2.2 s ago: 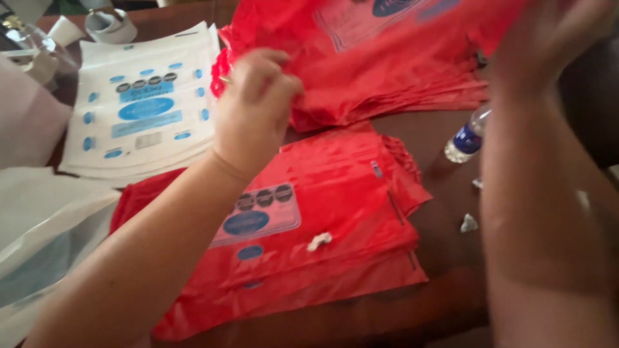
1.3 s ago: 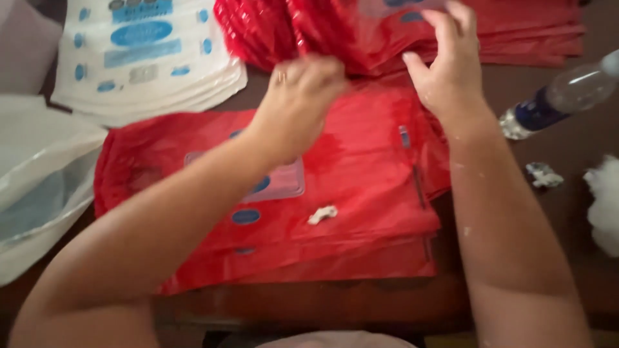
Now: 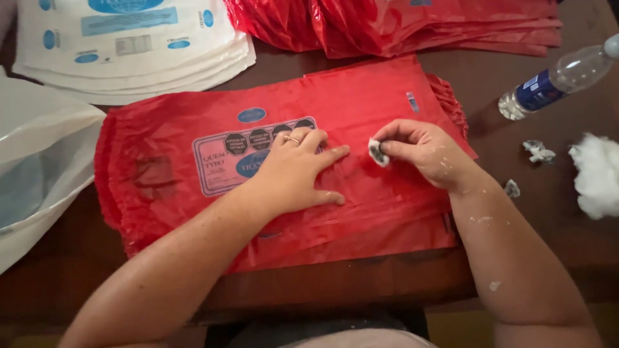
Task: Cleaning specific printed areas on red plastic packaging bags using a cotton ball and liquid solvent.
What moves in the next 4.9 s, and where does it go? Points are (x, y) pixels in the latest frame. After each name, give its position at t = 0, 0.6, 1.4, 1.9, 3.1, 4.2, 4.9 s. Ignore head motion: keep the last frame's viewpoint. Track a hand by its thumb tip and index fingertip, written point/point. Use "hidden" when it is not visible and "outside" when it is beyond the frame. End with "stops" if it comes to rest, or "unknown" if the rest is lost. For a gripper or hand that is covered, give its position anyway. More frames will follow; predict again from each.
small stained cotton wad: (378, 153) (357, 164) (353, 167) (331, 178) (406, 129) (445, 116) (352, 152)
red printed plastic bag: (276, 155) (276, 155) (276, 155) (276, 155) (273, 151) (278, 129) (278, 130)
left hand: (343, 205)/(340, 151) (350, 207)/(355, 149) (351, 211)/(357, 147) (348, 215)/(352, 150) (306, 219)/(312, 195) (320, 154)/(317, 157) (328, 185)/(340, 172)
right hand: (381, 148)/(374, 138) (363, 167)/(355, 162) (367, 166)/(359, 165) (342, 178)/(333, 177) (406, 134)/(406, 125) (455, 113)/(453, 110) (363, 149)/(356, 146)

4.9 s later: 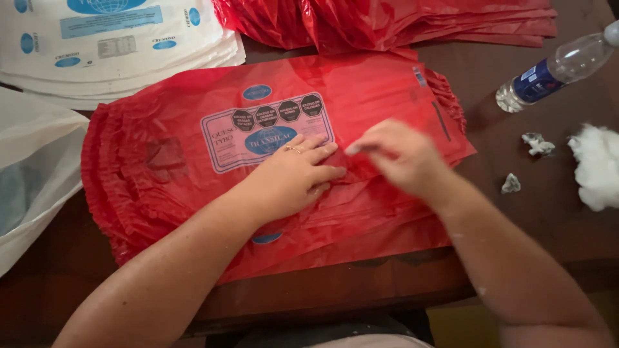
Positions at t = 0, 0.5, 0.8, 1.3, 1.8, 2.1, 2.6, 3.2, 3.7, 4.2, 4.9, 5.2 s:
small stained cotton wad: (351, 151) (387, 125) (346, 147) (338, 156) (418, 101) (404, 116) (352, 170) (353, 177) (422, 107) (410, 112) (335, 172) (329, 178)
left hand: (327, 185)/(339, 172) (326, 190)/(344, 177) (324, 189)/(343, 177) (325, 189)/(340, 178) (326, 190)/(344, 173) (333, 188)/(341, 160) (345, 177)/(346, 159) (348, 186)/(343, 189) (329, 181)/(327, 178) (329, 174)/(324, 170) (334, 200)/(335, 153) (335, 208)/(337, 146)
right hand: (363, 148)/(355, 145) (397, 127)/(389, 129) (365, 149)/(353, 149) (352, 155)/(341, 154) (421, 104)/(421, 82) (409, 117)/(406, 101) (357, 171)/(361, 149) (363, 175)/(353, 159) (427, 112)/(430, 105) (403, 118)/(415, 100) (340, 174)/(338, 169) (338, 181)/(332, 178)

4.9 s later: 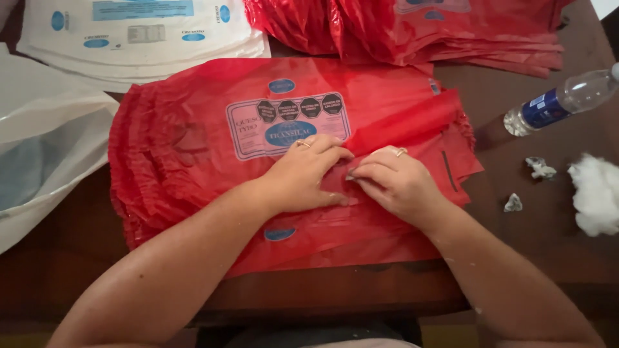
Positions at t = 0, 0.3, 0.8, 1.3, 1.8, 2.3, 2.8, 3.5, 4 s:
small stained cotton wad: (351, 176) (342, 181) (343, 180) (356, 173) (359, 167) (385, 157) (425, 137) (417, 147) (347, 174)
left hand: (345, 204)/(349, 158) (346, 211)/(352, 152) (345, 213)/(351, 149) (346, 214)/(351, 148) (347, 216)/(351, 147) (346, 214)/(352, 145) (347, 215)/(352, 145) (350, 215)/(358, 149) (345, 205)/(349, 142)
right hand: (356, 178)/(354, 173) (351, 185)/(345, 182) (356, 176)/(345, 175) (368, 170)/(360, 169) (370, 166)/(364, 167) (394, 159)/(384, 156) (425, 143)/(420, 134) (427, 152)/(415, 148) (356, 178)/(350, 172)

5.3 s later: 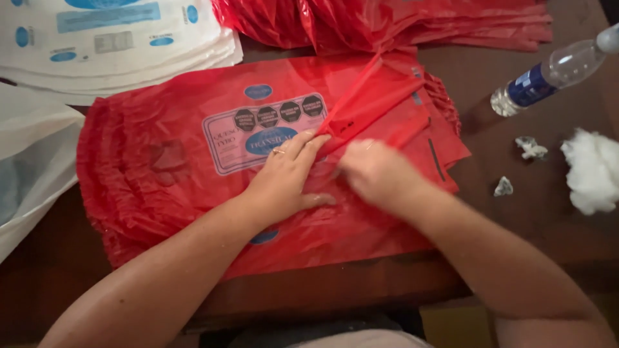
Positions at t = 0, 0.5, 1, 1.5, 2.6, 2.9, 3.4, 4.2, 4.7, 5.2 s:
small stained cotton wad: (338, 172) (357, 164) (415, 129) (376, 154) outside (495, 25) (465, 17) (436, 18) (344, 140) (340, 172)
red printed plastic bag: (271, 132) (270, 132) (273, 133) (297, 141) outside outside outside outside stops
left hand: (329, 208)/(328, 139) (332, 208)/(328, 139) (335, 218)/(335, 143) (347, 192)/(364, 176) outside/(389, 4) (360, 7)/(356, 2) (410, 22)/(416, 0) (401, 70)/(410, 42) (347, 155)/(336, 139) (323, 169)/(326, 160)
right hand: (347, 175)/(342, 171) (360, 171)/(358, 164) (417, 131)/(410, 122) (382, 156)/(378, 146) outside (502, 17)/(507, 17) (468, 20)/(472, 13) (441, 16)/(443, 9) (351, 137)/(353, 114) (343, 178)/(342, 168)

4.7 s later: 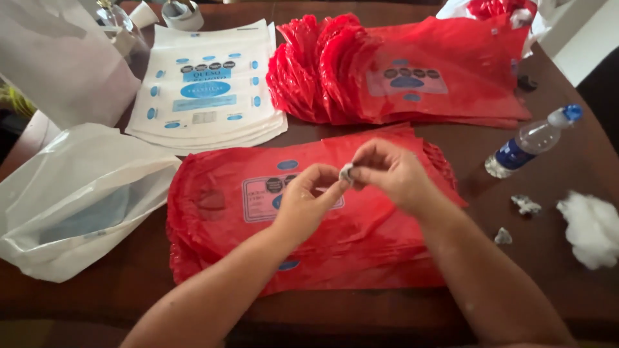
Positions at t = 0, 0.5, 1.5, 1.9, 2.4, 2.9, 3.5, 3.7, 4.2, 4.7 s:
small stained cotton wad: (347, 174) (343, 196) (345, 190) (341, 194) (347, 187) (342, 209) (397, 175) (402, 172) (390, 194) (363, 209)
left hand: (348, 184)/(341, 174) (331, 195)/(333, 186) (339, 199)/(340, 190) (342, 202)/(336, 187) (337, 204)/(329, 171) (336, 235)/(330, 182) (340, 236)/(335, 187) (342, 246)/(339, 219) (338, 221)/(335, 216) (323, 197)/(329, 201)
right hand: (352, 172)/(353, 156) (346, 202)/(344, 193) (345, 193)/(347, 187) (344, 199)/(348, 196) (346, 192)/(347, 181) (346, 209)/(339, 204) (397, 184)/(392, 177) (401, 176)/(400, 168) (392, 196)/(387, 191) (363, 211)/(359, 205)

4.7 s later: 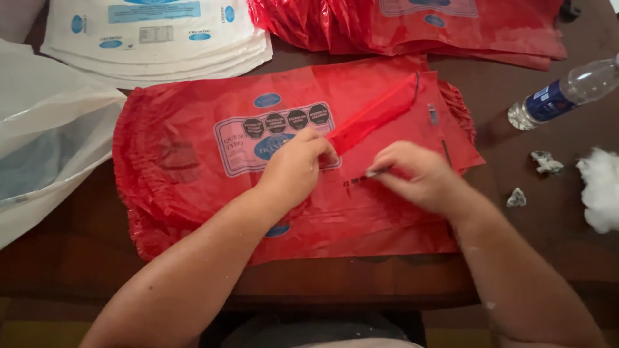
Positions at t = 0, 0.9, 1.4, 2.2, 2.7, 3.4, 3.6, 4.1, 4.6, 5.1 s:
small stained cotton wad: (374, 172) (368, 178) (380, 172) (343, 183) (339, 187) (390, 152) (389, 148) (325, 186) (389, 169) (412, 165)
left hand: (323, 154)/(331, 159) (337, 202)/(340, 148) (337, 202)/(339, 146) (336, 206)/(341, 146) (337, 207)/(340, 145) (332, 184)/(335, 136) (317, 164)/(328, 127) stops
right hand: (374, 174)/(370, 167) (375, 175)/(371, 172) (386, 171)/(378, 171) (353, 180)/(346, 181) (352, 182)/(343, 183) (398, 153)/(395, 141) (386, 162)/(387, 139) (330, 188)/(326, 185) (388, 171)/(386, 168) (408, 165)/(406, 164)

